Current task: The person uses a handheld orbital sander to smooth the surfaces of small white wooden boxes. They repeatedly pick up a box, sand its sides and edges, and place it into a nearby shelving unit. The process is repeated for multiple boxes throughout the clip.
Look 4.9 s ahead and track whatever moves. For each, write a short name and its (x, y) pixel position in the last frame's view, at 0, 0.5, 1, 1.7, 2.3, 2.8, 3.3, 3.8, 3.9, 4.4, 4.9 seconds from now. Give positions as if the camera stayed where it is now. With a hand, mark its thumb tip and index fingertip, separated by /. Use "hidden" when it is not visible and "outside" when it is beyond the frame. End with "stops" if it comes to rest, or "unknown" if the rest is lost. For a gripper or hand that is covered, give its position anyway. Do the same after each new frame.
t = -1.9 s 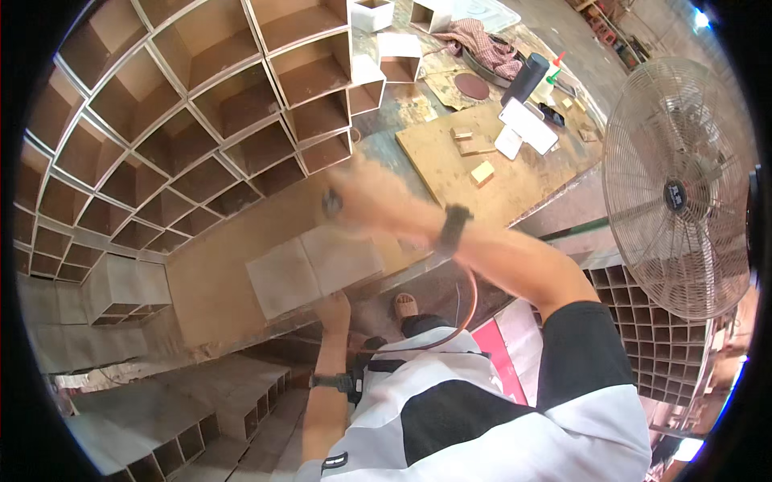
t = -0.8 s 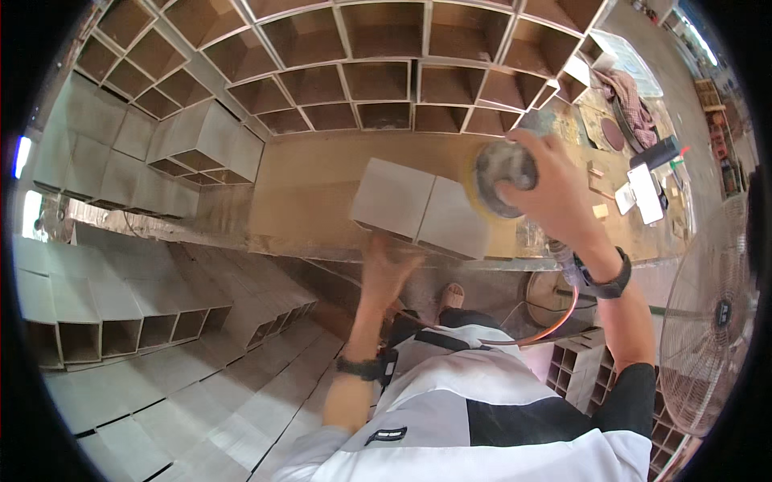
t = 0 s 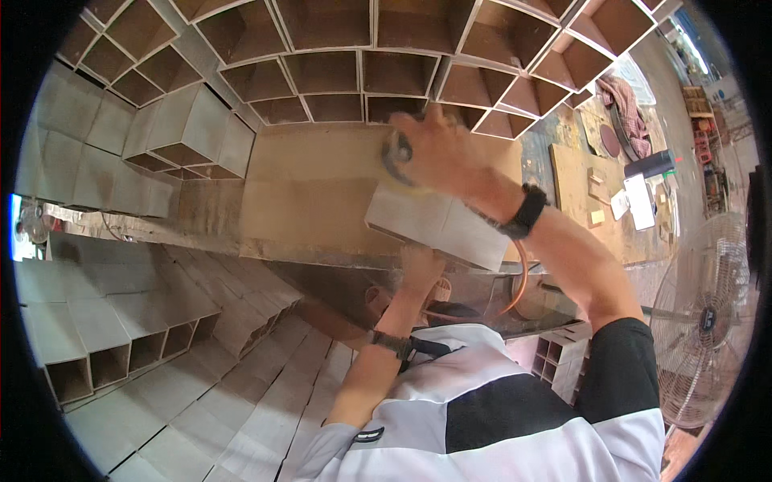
pneumatic orbital sander: (404, 157) (385, 180) (408, 241) (497, 202) (595, 207) (584, 232) (595, 222) (601, 214) (598, 209) (430, 229) (384, 190)
small white wooden box: (408, 211) (399, 223) (396, 200) (396, 203) (377, 204) (366, 192) (366, 192) (368, 192) (364, 188) (392, 216) (403, 220)
small white wooden box: (474, 236) (467, 243) (472, 222) (463, 229) (470, 226) (470, 226) (442, 215) (442, 214) (436, 208) (467, 246) (476, 242)
left hand: (441, 245)/(432, 223) (442, 250)/(439, 229) (438, 227)/(428, 215) (432, 242)/(431, 224) (369, 215)/(358, 197) (409, 253)/(407, 252) (466, 240)/(457, 228) (408, 230)/(385, 215) (402, 216)/(388, 204) (436, 236)/(426, 213) (443, 250)/(438, 234)
right hand: (407, 158)/(405, 131) (387, 197)/(385, 172) (414, 244)/(403, 211) (494, 208)/(499, 174) (598, 209)/(603, 188) (599, 247)/(583, 234) (617, 232)/(600, 224) (625, 223)/(612, 203) (623, 213)/(614, 185) (437, 240)/(427, 191) (390, 190)/(382, 156)

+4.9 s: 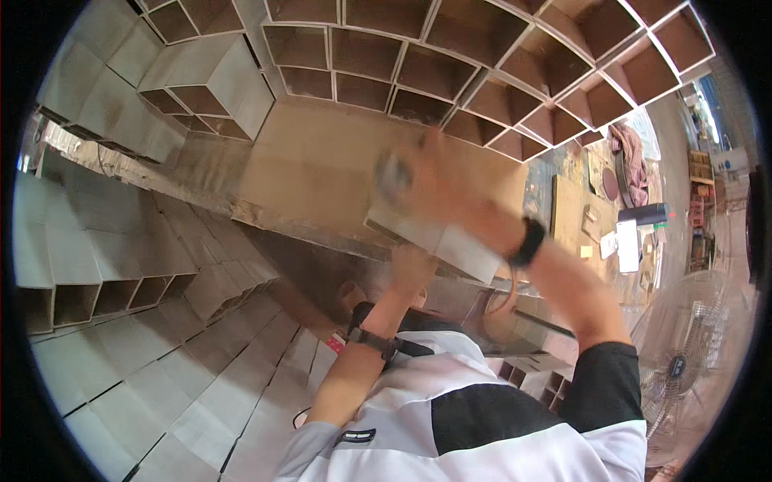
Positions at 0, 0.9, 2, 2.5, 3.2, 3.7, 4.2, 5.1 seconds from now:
pneumatic orbital sander: (398, 177) (494, 204) (562, 260) (550, 233) (371, 221) (383, 184) (386, 164) (480, 202)
small white wooden box: (403, 214) (403, 204) (449, 226) (448, 229) (453, 227) (447, 236) (452, 238) (450, 231)
small white wooden box: (470, 249) (464, 238) (396, 193) (382, 208) (385, 199) (380, 216) (387, 215) (384, 205)
left hand: (435, 252)/(433, 235) (426, 247)/(426, 224) (390, 215)/(403, 203) (394, 228)/(415, 214) (425, 247)/(419, 227) (412, 243)/(407, 227) (427, 243)/(422, 223) (418, 242)/(413, 216)
right hand: (404, 178)/(403, 144) (490, 210)/(501, 176) (562, 266)/(582, 241) (551, 243)/(567, 207) (384, 221)/(370, 182) (388, 180)/(384, 157) (385, 165)/(391, 151) (465, 223)/(474, 193)

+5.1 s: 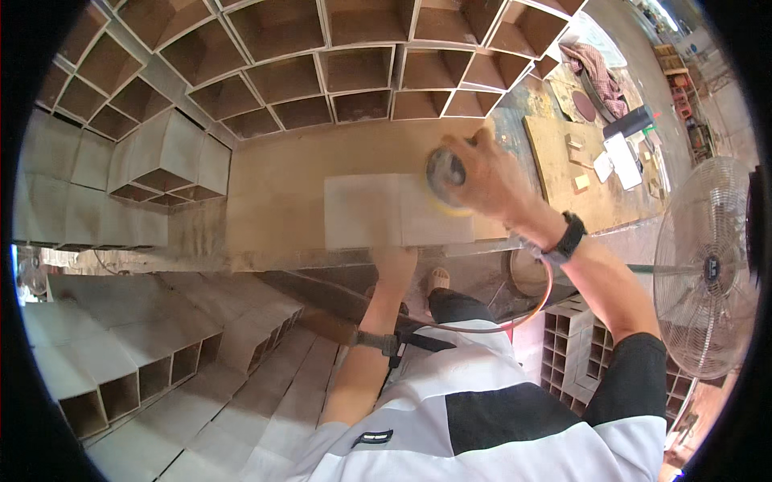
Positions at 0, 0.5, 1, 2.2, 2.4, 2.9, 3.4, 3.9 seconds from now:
pneumatic orbital sander: (450, 176) (415, 239) (569, 182) (551, 188) (555, 189) (544, 184) (543, 180) (540, 168)
small white wooden box: (435, 212) (436, 207) (419, 212) (429, 202) (429, 202) (429, 202) (429, 194) (301, 193)
small white wooden box: (363, 211) (356, 208) (335, 214) (335, 196) (337, 203) (332, 193) (349, 184) (212, 174)
left hand: (411, 232)/(397, 210) (410, 227)/(395, 207) (389, 245)/(385, 237) (375, 242)/(369, 224) (345, 233)/(342, 213) (370, 242)/(363, 230) (391, 214)/(376, 202) (263, 208)/(255, 195)
right hand: (441, 202)/(441, 169) (426, 238)/(415, 213) (582, 181)/(580, 166) (571, 199)/(553, 198) (575, 195)/(559, 192) (563, 195)/(547, 189) (565, 181)/(546, 176) (562, 177)/(540, 172)

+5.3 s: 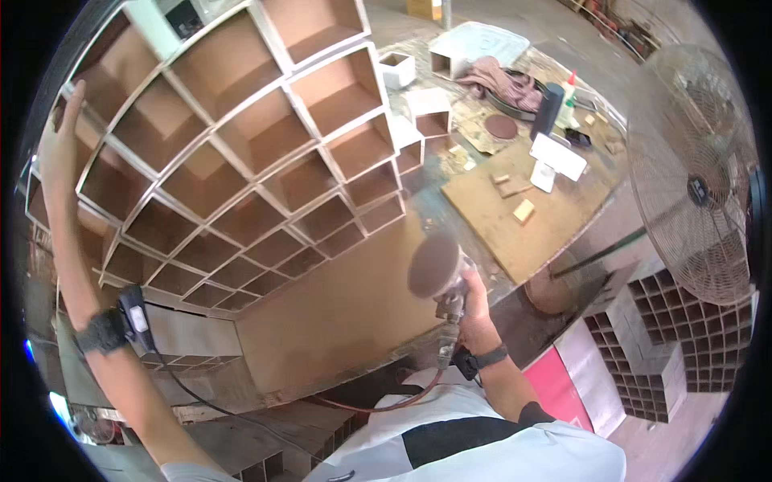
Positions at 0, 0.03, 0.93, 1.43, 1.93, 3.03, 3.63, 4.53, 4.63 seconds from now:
pneumatic orbital sander: (440, 270) (424, 282) (500, 243) (391, 270) (340, 364) (374, 349) (391, 336) (418, 276) (430, 253)
small white wooden box: (66, 135) (41, 146) (118, 322) (333, 342) (358, 334) (351, 342) (349, 340) (335, 335) (333, 333)
small white wooden box: (118, 60) (93, 69) (185, 290) (390, 322) (416, 309) (412, 314) (408, 314) (394, 318) (393, 314)
right hand: (453, 272)/(436, 265) (448, 274)/(431, 266) (519, 230)/(504, 218) (404, 265)/(392, 215) (344, 363)/(318, 346) (379, 353)/(362, 330) (395, 338)/(384, 312) (429, 281)/(416, 259) (444, 261)/(433, 231)

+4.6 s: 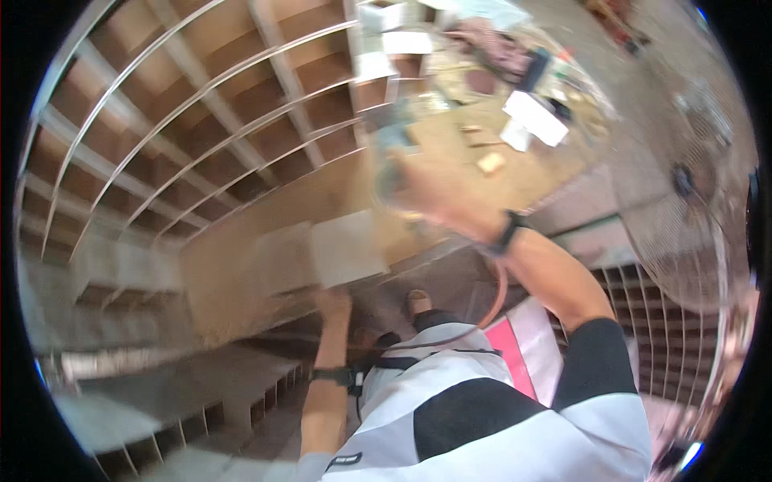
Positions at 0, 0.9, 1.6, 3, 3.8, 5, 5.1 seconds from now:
pneumatic orbital sander: (388, 178) (356, 187) (275, 258) (326, 228) (342, 188) (430, 189) (440, 188)
small white wooden box: (282, 259) (338, 242) (343, 243) (351, 244) (344, 237) (330, 242) (330, 242)
small white wooden box: (346, 247) (279, 270) (280, 256) (289, 255) (284, 256) (250, 263) (251, 262)
left hand: (339, 276)/(338, 272) (306, 271)/(311, 255) (333, 259)/(316, 247) (337, 262)/(324, 245) (335, 268)/(322, 254) (256, 269)/(257, 261) (268, 291)/(272, 290)
right hand: (402, 188)/(395, 156) (367, 194)/(351, 144) (288, 266)/(261, 236) (330, 244)/(321, 214) (339, 193)/(333, 161) (432, 195)/(434, 157) (445, 194)/(451, 154)

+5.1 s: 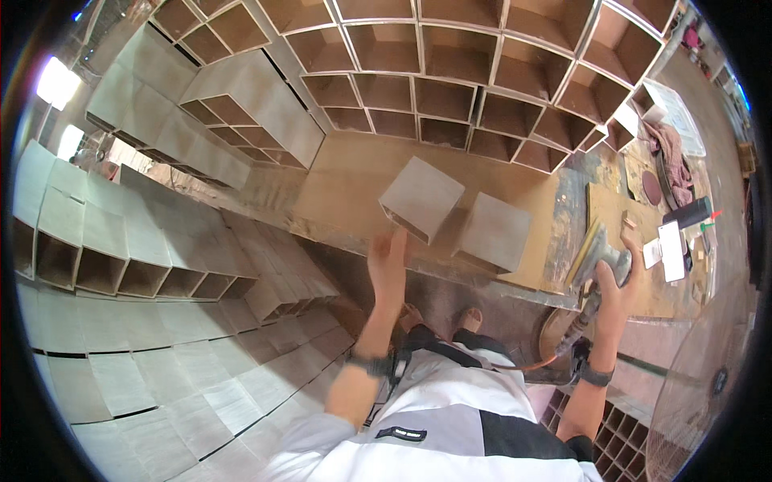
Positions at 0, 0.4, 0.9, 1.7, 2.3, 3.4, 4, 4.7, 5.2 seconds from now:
pneumatic orbital sander: (603, 258) (616, 264) (615, 254) (443, 212) (428, 159) (495, 199) (515, 201) (581, 236) (422, 222)
small white wooden box: (492, 233) (497, 236) (474, 228) (482, 234) (499, 239) (476, 231) (461, 222) (418, 215) (415, 213)
small white wooden box: (421, 199) (421, 199) (421, 199) (411, 196) (430, 207) (425, 197) (418, 191) (479, 238) (467, 237)
left hand: (406, 233)/(406, 234) (506, 249)/(511, 257) (492, 270)/(484, 258) (463, 233)/(454, 211) (469, 249)/(464, 225) (447, 238)/(445, 225) (436, 229)/(435, 217) (433, 240)/(449, 232) (462, 246)/(449, 225)
right hand: (605, 265)/(625, 240) (621, 268)/(633, 247) (618, 261)/(633, 236) (448, 221)/(442, 178) (425, 167)/(428, 142) (483, 215)/(489, 190) (514, 211)/(522, 196) (581, 243)/(597, 203) (430, 231)/(423, 189)

